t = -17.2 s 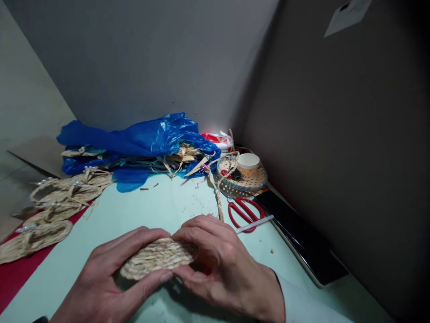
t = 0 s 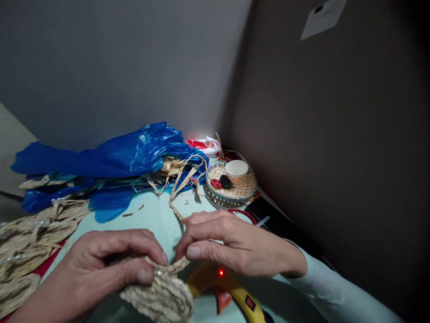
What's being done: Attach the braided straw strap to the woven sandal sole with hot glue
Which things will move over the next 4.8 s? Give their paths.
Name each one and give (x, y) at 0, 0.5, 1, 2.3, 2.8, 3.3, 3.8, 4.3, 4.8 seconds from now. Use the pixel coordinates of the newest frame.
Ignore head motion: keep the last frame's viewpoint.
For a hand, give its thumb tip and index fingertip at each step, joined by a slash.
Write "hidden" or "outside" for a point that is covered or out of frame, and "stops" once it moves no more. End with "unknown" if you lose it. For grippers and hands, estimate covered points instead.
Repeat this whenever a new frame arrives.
woven straw sandal sole: (159, 294) (164, 273) (161, 266) (166, 245) (179, 267) (183, 280) (180, 275) (171, 302) (175, 300)
braided straw strap: (177, 214) (195, 207) (194, 210) (189, 207) (195, 211) (195, 212) (192, 213) (190, 216) (195, 213)
left hand: (161, 265)/(155, 269) (163, 253)/(159, 255) (163, 245)/(156, 247) (163, 228)/(161, 223) (181, 247)/(187, 242) (189, 256)/(198, 251) (158, 220)/(151, 215) (173, 230)/(169, 264) (195, 251)/(189, 275)
right hand: (182, 254)/(172, 262) (208, 257)/(185, 257) (208, 256)/(187, 255) (190, 251)/(186, 228) (200, 257)/(189, 241) (200, 262)/(188, 246) (207, 261)/(195, 240) (208, 282)/(190, 253) (204, 280)/(187, 253)

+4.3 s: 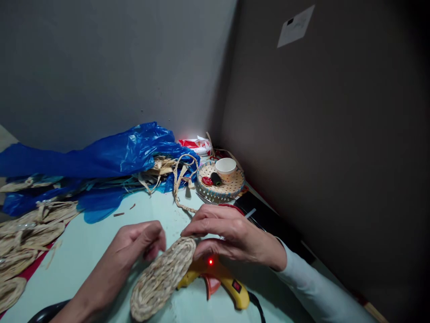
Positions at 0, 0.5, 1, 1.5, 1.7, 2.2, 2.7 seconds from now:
woven straw sandal sole: (163, 277) (168, 278) (170, 268) (168, 272) (171, 259) stops
left hand: (165, 220)/(161, 253) (185, 237)/(181, 260) (180, 228)/(187, 235) (171, 222)/(181, 231) (164, 217)/(179, 220) (177, 239)/(180, 243) (180, 236)/(177, 230)
right hand: (196, 257)/(181, 238) (192, 258)/(178, 239) (191, 256)/(180, 237) (189, 259)/(177, 236) (195, 249)/(183, 228) (200, 245)/(185, 227) (195, 254)/(179, 232)

